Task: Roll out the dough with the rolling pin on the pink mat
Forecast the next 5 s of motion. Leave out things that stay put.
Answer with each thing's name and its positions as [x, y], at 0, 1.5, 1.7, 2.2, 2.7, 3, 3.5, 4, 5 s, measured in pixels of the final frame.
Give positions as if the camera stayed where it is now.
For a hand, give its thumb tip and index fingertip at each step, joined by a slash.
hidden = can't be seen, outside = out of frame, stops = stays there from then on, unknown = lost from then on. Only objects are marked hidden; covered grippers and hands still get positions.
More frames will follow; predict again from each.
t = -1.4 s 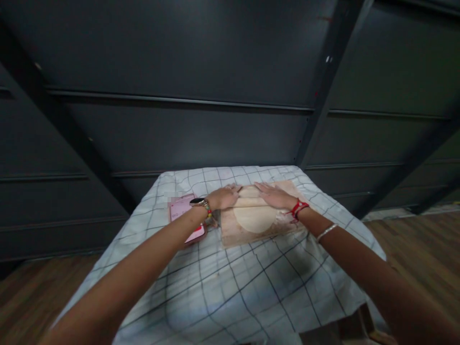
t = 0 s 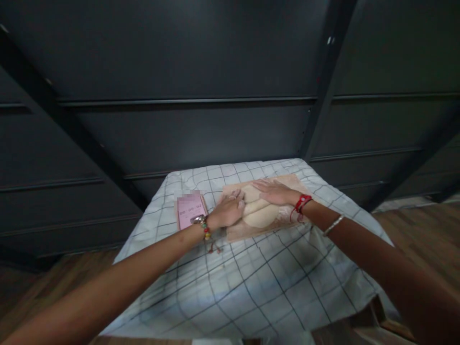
wooden rolling pin: [256, 206] [261, 213] [256, 208] [259, 210] [265, 214] [266, 213] [261, 216] [263, 211] [274, 213]
left hand: [243, 200]/[244, 194] [250, 208]/[248, 203] [248, 209]/[246, 206] [254, 212]/[248, 203] [257, 214]/[250, 206] [263, 216]/[253, 207] unknown
right hand: [260, 195]/[252, 184] [258, 200]/[246, 188] [258, 200]/[245, 188] [257, 201]/[244, 189] [262, 202]/[248, 191] [263, 204]/[251, 191] [254, 200]/[246, 191] [254, 195]/[244, 184] [267, 197]/[254, 185]

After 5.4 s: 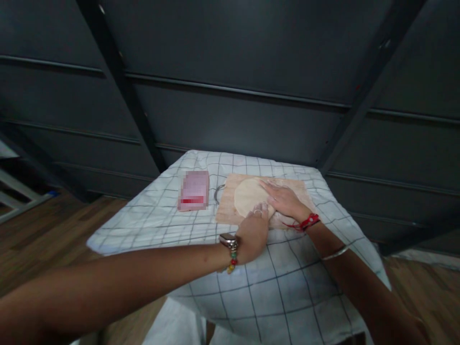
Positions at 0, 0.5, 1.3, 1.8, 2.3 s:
wooden rolling pin: [270, 211] [271, 209] [259, 196] stops
left hand: [260, 222]/[265, 207] [256, 221]/[268, 209] [253, 187]/[258, 179] [249, 187]/[255, 180] [247, 189]/[253, 180]

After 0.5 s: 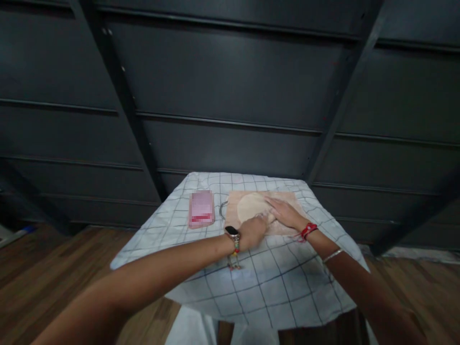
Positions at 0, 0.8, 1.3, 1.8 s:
wooden rolling pin: [270, 218] [259, 209] stops
left hand: [259, 230]/[268, 219] [253, 202]/[256, 194] [250, 201]/[254, 195] [247, 204]/[252, 195]

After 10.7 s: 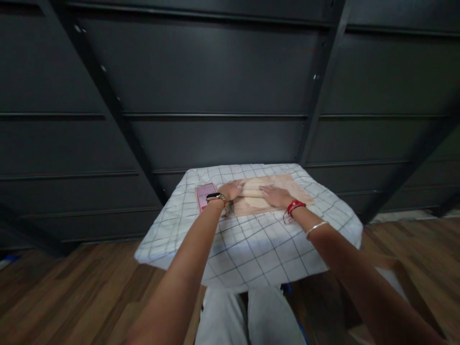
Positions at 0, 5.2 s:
left hand: [240, 187]/[242, 183] [247, 181]/[248, 174]
right hand: [262, 199]/[262, 191] [264, 182]/[264, 179]

